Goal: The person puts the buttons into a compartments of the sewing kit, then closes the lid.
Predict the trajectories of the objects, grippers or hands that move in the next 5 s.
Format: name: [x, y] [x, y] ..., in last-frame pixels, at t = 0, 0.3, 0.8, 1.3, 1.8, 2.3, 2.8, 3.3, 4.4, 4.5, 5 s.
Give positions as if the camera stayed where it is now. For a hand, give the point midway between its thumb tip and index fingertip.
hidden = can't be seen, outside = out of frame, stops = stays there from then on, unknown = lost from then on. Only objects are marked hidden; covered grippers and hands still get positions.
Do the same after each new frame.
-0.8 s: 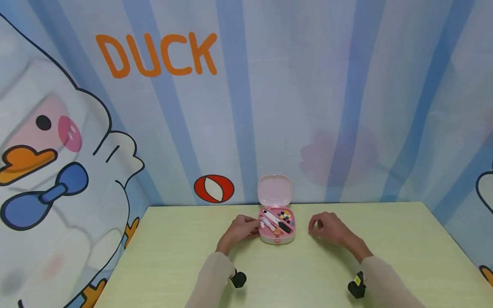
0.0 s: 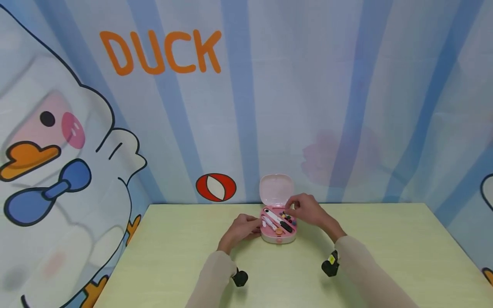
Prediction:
pink sewing kit lid: [277, 189] [277, 189] [277, 189] [277, 189] [277, 189] [277, 189] [277, 189] [277, 189] [279, 192] [279, 193] [279, 202]
right hand: [282, 207] [276, 205] [274, 206] [280, 202] [308, 212] [321, 223] [307, 214] [293, 198] [293, 188] [293, 188] [291, 198]

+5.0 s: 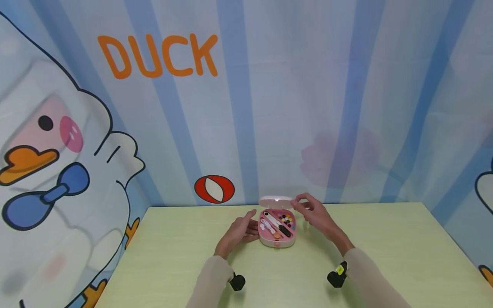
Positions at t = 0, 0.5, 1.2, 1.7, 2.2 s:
pink sewing kit lid: [277, 202] [277, 218] [277, 223] stops
right hand: [289, 198] [289, 216] [281, 221] stops

